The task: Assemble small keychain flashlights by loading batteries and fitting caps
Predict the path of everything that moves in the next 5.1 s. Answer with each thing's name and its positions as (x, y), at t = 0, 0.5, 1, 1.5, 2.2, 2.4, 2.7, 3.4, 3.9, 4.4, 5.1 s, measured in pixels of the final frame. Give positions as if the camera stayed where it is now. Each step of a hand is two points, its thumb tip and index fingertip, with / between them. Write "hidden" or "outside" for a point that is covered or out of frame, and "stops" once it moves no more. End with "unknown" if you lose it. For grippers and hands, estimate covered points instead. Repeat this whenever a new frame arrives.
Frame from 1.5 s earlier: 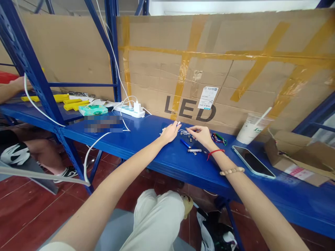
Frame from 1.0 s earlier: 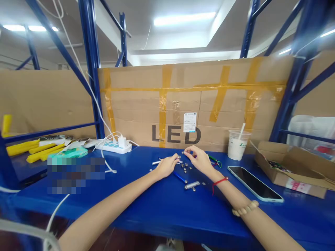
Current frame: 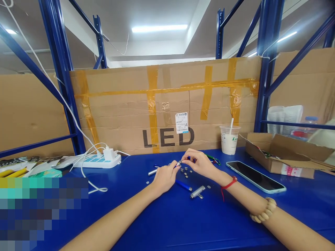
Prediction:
blue keychain flashlight body: (177, 165) (177, 169) (176, 169) (163, 160) stops
left hand: (178, 166)/(178, 169) (179, 169)/(180, 171) (179, 169)/(180, 170) (168, 156)/(168, 164) (165, 153)/(166, 162) (164, 153)/(165, 162) (165, 153)/(166, 162) (165, 153)/(166, 161) stops
right hand: (183, 161)/(183, 163) (183, 165)/(184, 168) (183, 166)/(184, 168) (185, 163)/(187, 166) (186, 169)/(190, 173) (185, 163)/(188, 168) (185, 169)/(186, 169) (187, 168)/(186, 169) (186, 167)/(184, 165) (186, 164)/(184, 163) (186, 164)/(182, 163)

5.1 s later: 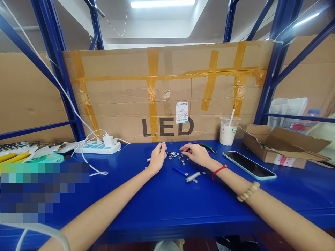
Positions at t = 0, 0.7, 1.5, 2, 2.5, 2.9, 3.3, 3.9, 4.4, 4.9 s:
right hand: (184, 152)/(180, 151) (184, 152)/(180, 149) (185, 154)/(181, 152) (185, 153)/(180, 150) (186, 156)/(180, 149) (186, 157)/(181, 152) (180, 152)/(179, 153) (173, 159)/(169, 160) (174, 158)/(168, 158) (174, 159)/(169, 156)

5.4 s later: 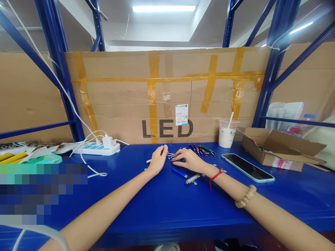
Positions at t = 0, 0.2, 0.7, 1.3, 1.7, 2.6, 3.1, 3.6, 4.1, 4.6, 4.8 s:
blue keychain flashlight body: (163, 150) (163, 150) (168, 153) (172, 154) (173, 153) (172, 152) (172, 153) (171, 151) (171, 153) (171, 156) (171, 156)
silver button battery: hidden (174, 161) (176, 152) (175, 149) (176, 150) (174, 150) (173, 152) (174, 151) (174, 153) stops
left hand: (167, 146)/(168, 154) (168, 145)/(168, 154) (171, 151)/(172, 156) (174, 153)/(176, 157) (175, 152)/(179, 154) (172, 152)/(177, 151) (173, 154)/(176, 152) (171, 153)/(175, 150) (171, 152)/(174, 152) (173, 155)/(177, 156) (174, 155)/(177, 156)
right hand: (174, 163)/(172, 163) (174, 162)/(173, 163) (178, 152)/(176, 153) (177, 149)/(175, 150) (178, 150)/(175, 150) (175, 152)/(174, 153) (174, 153)/(175, 156) (174, 151)/(174, 153) (174, 155)/(173, 152) (178, 154)/(177, 154) (177, 153)/(178, 155)

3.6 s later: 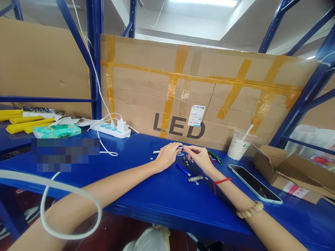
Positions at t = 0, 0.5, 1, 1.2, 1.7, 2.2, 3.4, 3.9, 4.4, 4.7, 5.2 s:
blue keychain flashlight body: (180, 147) (179, 149) (178, 152) (178, 152) (162, 139) (174, 143) (178, 147) (170, 143) (173, 144) stops
left hand: (180, 148)/(183, 147) (179, 148)/(182, 149) (181, 151)/(184, 153) (181, 151)/(183, 153) (166, 136)/(166, 136) (178, 143)/(178, 143) (183, 147)/(183, 146) (176, 142)/(176, 143) (178, 144)/(178, 144) stops
right hand: (184, 147)/(182, 149) (182, 151)/(181, 149) (186, 151)/(184, 152) (185, 150)/(185, 152) (192, 151)/(193, 154) (192, 157)/(195, 162) (194, 153)/(190, 152) (191, 154)/(192, 153) (193, 157)/(197, 157) (195, 161)/(197, 160) (192, 160)/(188, 158)

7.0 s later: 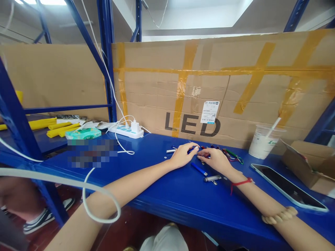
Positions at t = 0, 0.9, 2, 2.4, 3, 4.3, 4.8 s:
silver button battery: hidden (196, 156) (198, 147) stops
right hand: (200, 156)/(198, 156) (198, 155)/(196, 158) (199, 147)/(198, 147) (199, 149)/(198, 149) (198, 152)/(197, 153) (197, 148)/(197, 152) (197, 149)/(199, 154)

